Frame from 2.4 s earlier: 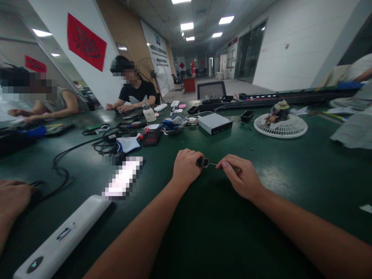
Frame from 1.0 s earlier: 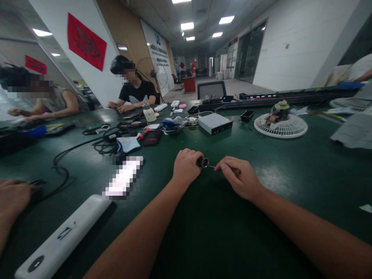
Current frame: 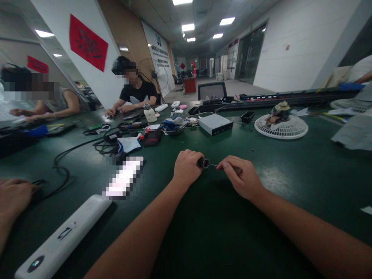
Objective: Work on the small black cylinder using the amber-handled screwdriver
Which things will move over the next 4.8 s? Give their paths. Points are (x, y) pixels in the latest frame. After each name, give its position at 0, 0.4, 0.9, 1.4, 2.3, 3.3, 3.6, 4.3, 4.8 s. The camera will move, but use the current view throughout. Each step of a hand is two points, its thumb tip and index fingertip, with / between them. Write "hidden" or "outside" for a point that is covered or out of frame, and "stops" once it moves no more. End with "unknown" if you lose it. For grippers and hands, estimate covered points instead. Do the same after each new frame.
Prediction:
amber-handled screwdriver: (226, 167) (223, 167) (223, 165) (224, 167) (224, 168) (223, 164) (221, 162) (219, 170) (230, 156)
small round metal disc: (206, 164) (205, 164) (204, 163) (205, 165) (218, 180) (218, 180) (218, 177) (218, 169) (218, 164)
left hand: (202, 163)/(203, 162) (200, 164)/(201, 162) (200, 163)/(200, 162) (200, 164)/(200, 163) (200, 165)/(203, 160) (199, 160)/(200, 159) (193, 159)/(200, 157) (208, 159)/(201, 157) (210, 159)/(198, 163)
right hand: (223, 164)/(218, 171) (221, 165)/(215, 169) (220, 164)/(214, 166) (222, 160)/(215, 167) (219, 163)/(214, 170) (222, 164)/(219, 173) (215, 176)/(216, 173) (214, 181)/(214, 177) (219, 167)/(221, 161)

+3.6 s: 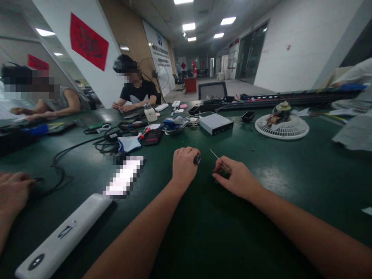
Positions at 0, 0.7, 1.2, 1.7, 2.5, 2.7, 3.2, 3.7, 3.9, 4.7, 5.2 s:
small black cylinder: (197, 159) (199, 160) (198, 159) (207, 164) (210, 172) (209, 172) (202, 162) (203, 162) (202, 160) (202, 163) (202, 165)
amber-handled screwdriver: (221, 162) (219, 169) (230, 156) (228, 157) (227, 158) (226, 158) (225, 160) (224, 164) (224, 164) (223, 164) (222, 167)
small round metal disc: (218, 176) (218, 168) (218, 164) (215, 167) (209, 163) (208, 163) (206, 161) (206, 162) (205, 160) (204, 163) (204, 165)
left hand: (194, 159)/(200, 157) (208, 158)/(202, 157) (210, 158)/(198, 163) (202, 163)/(208, 160) (207, 174)/(212, 170) (209, 176)/(213, 171) (203, 164)/(204, 160) stops
right hand: (215, 176)/(217, 172) (215, 181)/(214, 176) (219, 167)/(222, 161) (219, 170)/(221, 165) (218, 173)/(220, 164) (217, 173)/(219, 163) (225, 161)/(218, 158) (221, 165)/(216, 164) (221, 166)/(215, 166) (221, 164)/(214, 164) (219, 163)/(213, 165)

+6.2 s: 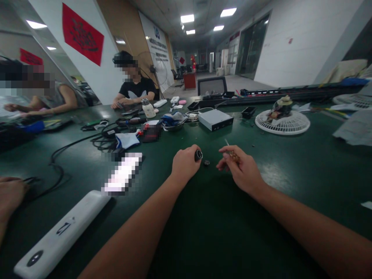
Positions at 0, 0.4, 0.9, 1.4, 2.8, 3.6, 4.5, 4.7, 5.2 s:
amber-handled screwdriver: (232, 152) (224, 157) (228, 154) (227, 154) (224, 157) (233, 155) (224, 158) (224, 158) (219, 162)
small round metal disc: (207, 163) (207, 163) (211, 169) (209, 168) (208, 168) (216, 174) (213, 173) (209, 173) (209, 173)
right hand: (224, 157)/(219, 155) (221, 169)/(215, 163) (227, 167)/(222, 161) (224, 167)/(219, 161) (221, 171)/(215, 164) (230, 167)/(225, 162) (221, 171)/(217, 166) (222, 172)/(217, 167) (214, 176)/(211, 172)

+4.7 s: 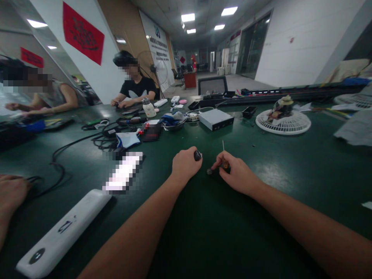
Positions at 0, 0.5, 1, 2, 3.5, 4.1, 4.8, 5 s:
small black cylinder: (198, 156) (199, 157) (206, 162) (211, 165) (202, 157) stops
amber-handled screwdriver: (224, 157) (219, 161) (227, 152) (231, 150) (225, 160) stops
small round metal disc: (209, 171) (209, 171) (213, 165) hidden (205, 156) stops
left hand: (200, 155)/(196, 157) (202, 157)/(198, 158) (203, 165)/(208, 160) (211, 168)/(216, 163) (202, 159)/(204, 155) stops
right hand: (222, 170)/(217, 166) (215, 175)/(211, 170) (216, 170)/(219, 165) (217, 167)/(221, 160) (222, 162)/(217, 160) stops

